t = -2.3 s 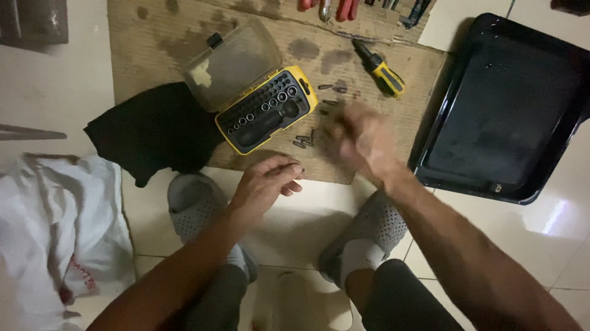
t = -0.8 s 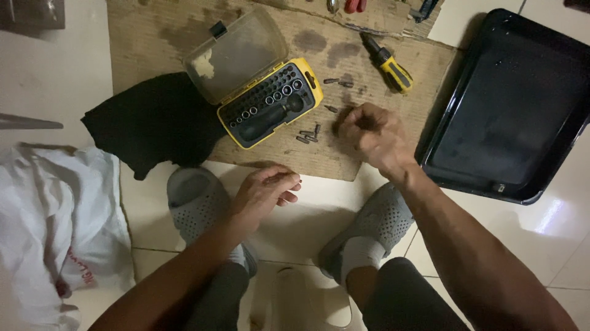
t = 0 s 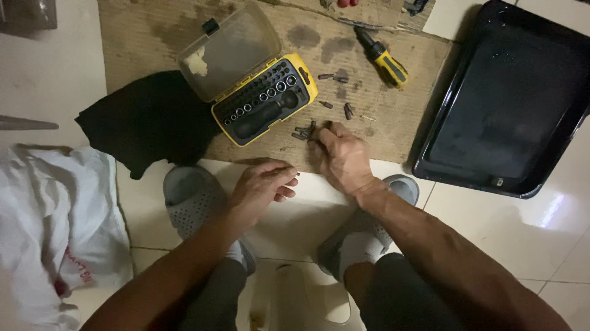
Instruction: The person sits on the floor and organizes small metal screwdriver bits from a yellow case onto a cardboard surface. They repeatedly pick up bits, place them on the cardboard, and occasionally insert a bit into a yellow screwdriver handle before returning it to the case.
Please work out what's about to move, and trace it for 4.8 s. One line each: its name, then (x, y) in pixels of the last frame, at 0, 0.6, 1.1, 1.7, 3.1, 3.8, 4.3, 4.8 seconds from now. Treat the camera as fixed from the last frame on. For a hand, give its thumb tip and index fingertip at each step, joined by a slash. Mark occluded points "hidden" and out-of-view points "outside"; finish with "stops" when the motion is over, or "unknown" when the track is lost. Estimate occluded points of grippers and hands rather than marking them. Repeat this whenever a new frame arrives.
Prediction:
small metal screwdriver bit: (298, 174) (294, 176) (301, 171) (316, 155) hidden hidden hidden hidden
left hand: (295, 168)/(294, 171) (294, 173)/(293, 176) (298, 170)/(296, 169) (313, 151)/(310, 146) (297, 161)/(290, 147) (266, 210)/(265, 196) (265, 212)/(265, 205) (262, 215)/(261, 206)
right hand: (313, 144)/(316, 142) (311, 141)/(317, 138) (328, 147)/(331, 146) (327, 159)/(329, 154) (314, 140)/(306, 133) (281, 82)/(276, 75) (280, 85)/(279, 80) (275, 85)/(279, 81)

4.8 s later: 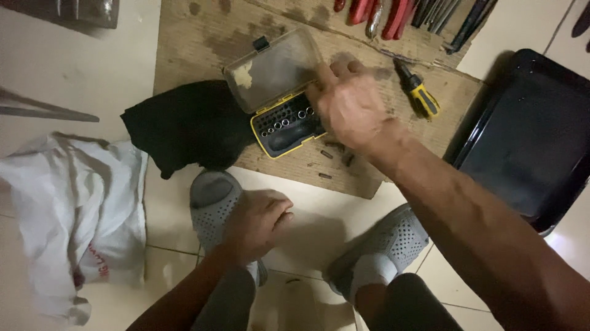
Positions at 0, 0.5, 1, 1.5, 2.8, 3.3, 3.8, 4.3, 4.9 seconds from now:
yellow and black screwdriver handle: (417, 90) (417, 90) (417, 90) (417, 90) (394, 137) (385, 161) (392, 174) stops
small metal screwdriver bit: hidden hidden hidden hidden hidden (373, 127) hidden hidden (320, 150)
left hand: (293, 216)/(290, 207) (292, 212)/(287, 210) (297, 208)/(297, 198) (304, 132)/(303, 120) (330, 90)/(325, 81) (376, 127)/(370, 121) (351, 126)/(342, 131) (321, 143)/(319, 143) (317, 85)/(309, 93)
right hand: (320, 94)/(324, 91) (360, 88)/(359, 74) (361, 170)/(358, 157) (391, 134)/(395, 120) (396, 153)/(390, 139) (387, 172)/(373, 153) (380, 184)/(379, 174) (381, 185)/(376, 180) (384, 181)/(380, 179)

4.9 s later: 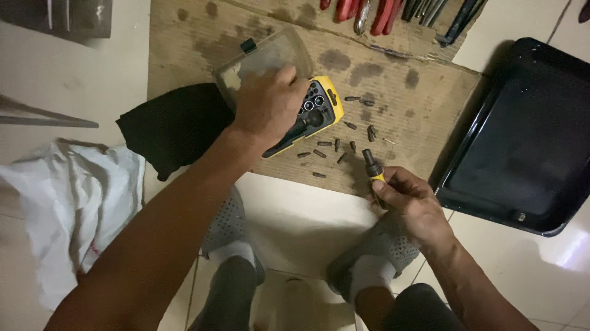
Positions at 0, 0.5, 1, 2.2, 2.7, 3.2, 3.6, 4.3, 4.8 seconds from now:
yellow and black screwdriver handle: (374, 175) (378, 171) (388, 168) (388, 176) (388, 168) (389, 166) (386, 176) (383, 184) (377, 181)
small metal screwdriver bit: hidden hidden (364, 141) (376, 141) (374, 138) (370, 142) (370, 140) (369, 148) (361, 151)
left hand: (302, 89)/(294, 98) (319, 103)/(323, 104) (357, 140)/(363, 134) (375, 156)/(381, 142) (373, 145)/(377, 137) (367, 143)/(374, 137) (366, 143)/(373, 138) (369, 146)/(368, 143) (360, 149)/(360, 144)
right hand: (372, 184)/(369, 181) (375, 182)/(376, 165) (389, 186)/(388, 159) (399, 187)/(375, 174) (389, 185)/(386, 160) (386, 184)/(392, 157) (395, 182)/(375, 169) (392, 184)/(368, 176) (379, 190)/(372, 176)

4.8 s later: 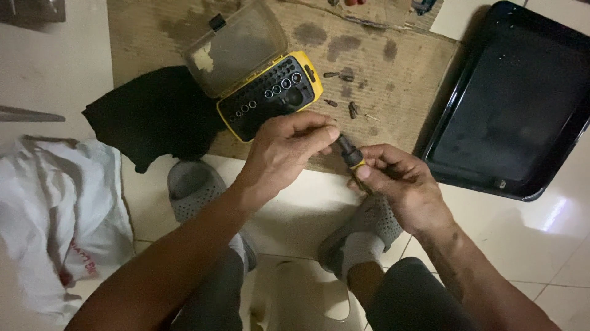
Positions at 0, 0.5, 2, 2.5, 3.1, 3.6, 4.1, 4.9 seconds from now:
yellow and black screwdriver handle: (355, 163) (345, 165) (358, 162) (361, 163) (360, 163) (361, 153) (385, 128) (400, 116)
small metal screwdriver bit: (336, 133) (323, 130) hidden hidden hidden hidden hidden hidden
small metal screwdriver bit: (302, 155) (302, 155) (302, 155) (302, 155) (302, 155) (302, 155) (302, 155) (317, 159)
left hand: (334, 132)/(335, 126) (325, 137)/(325, 136) (275, 55)/(280, 48) (276, 61)/(277, 53) (277, 64)/(278, 55) (273, 55)/(274, 52) (289, 85)/(285, 76) (325, 133)/(321, 129)
right hand: (357, 172)/(350, 158) (348, 176)/(344, 163) (361, 167)/(353, 155) (364, 168)/(357, 156) (363, 169)/(356, 157) (362, 159)/(359, 150) (379, 132)/(392, 118) (354, 142)/(361, 125)

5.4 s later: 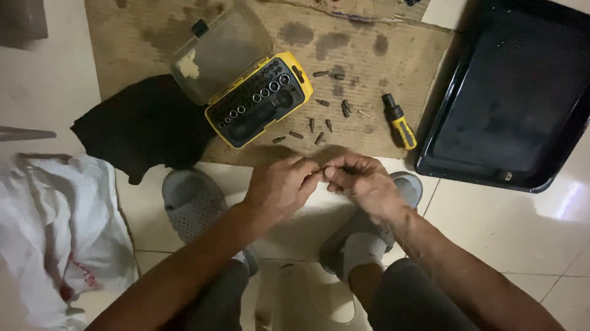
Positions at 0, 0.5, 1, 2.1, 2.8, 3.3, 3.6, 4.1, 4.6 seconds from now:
small metal screwdriver bit: (323, 171) (312, 173) (295, 158) stops
small metal screwdriver bit: hidden (294, 175) (277, 152) (297, 156) (299, 162) (301, 164) (297, 163) hidden hidden
left hand: (319, 172)/(315, 168) (307, 176)/(306, 172) (279, 157)/(274, 153) (298, 157)/(296, 148) (298, 157)/(301, 165) (300, 157)/(299, 170) (296, 160)/(295, 163) (284, 149)/(287, 139) (257, 80)/(247, 57)
right hand: (325, 170)/(322, 171) (314, 175)/(315, 173) (304, 153)/(304, 141) (305, 153)/(305, 152) (307, 158)/(306, 160) (308, 162)/(309, 160) (305, 160)/(305, 159) (306, 153)/(307, 149) (337, 159)/(339, 160)

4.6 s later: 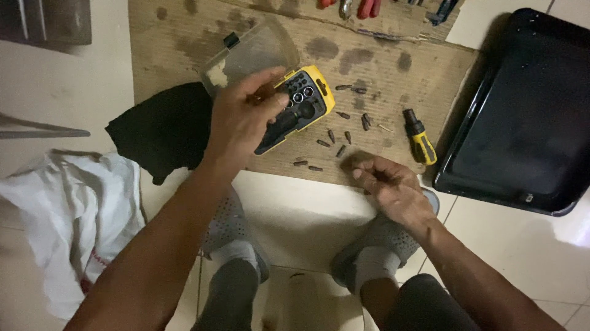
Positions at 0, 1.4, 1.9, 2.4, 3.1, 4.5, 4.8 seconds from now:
left hand: (287, 94)/(278, 72) (288, 85)/(283, 83) (293, 81)/(287, 76) (289, 82)/(284, 76) (287, 78)/(283, 77) (296, 96)/(294, 93) (328, 162)/(326, 157)
right hand: (356, 172)/(358, 173) (359, 174)/(357, 176) (362, 173)/(361, 175) (371, 127)/(372, 122) (379, 96)/(382, 88) (355, 152)/(359, 144) (358, 133)/(365, 126)

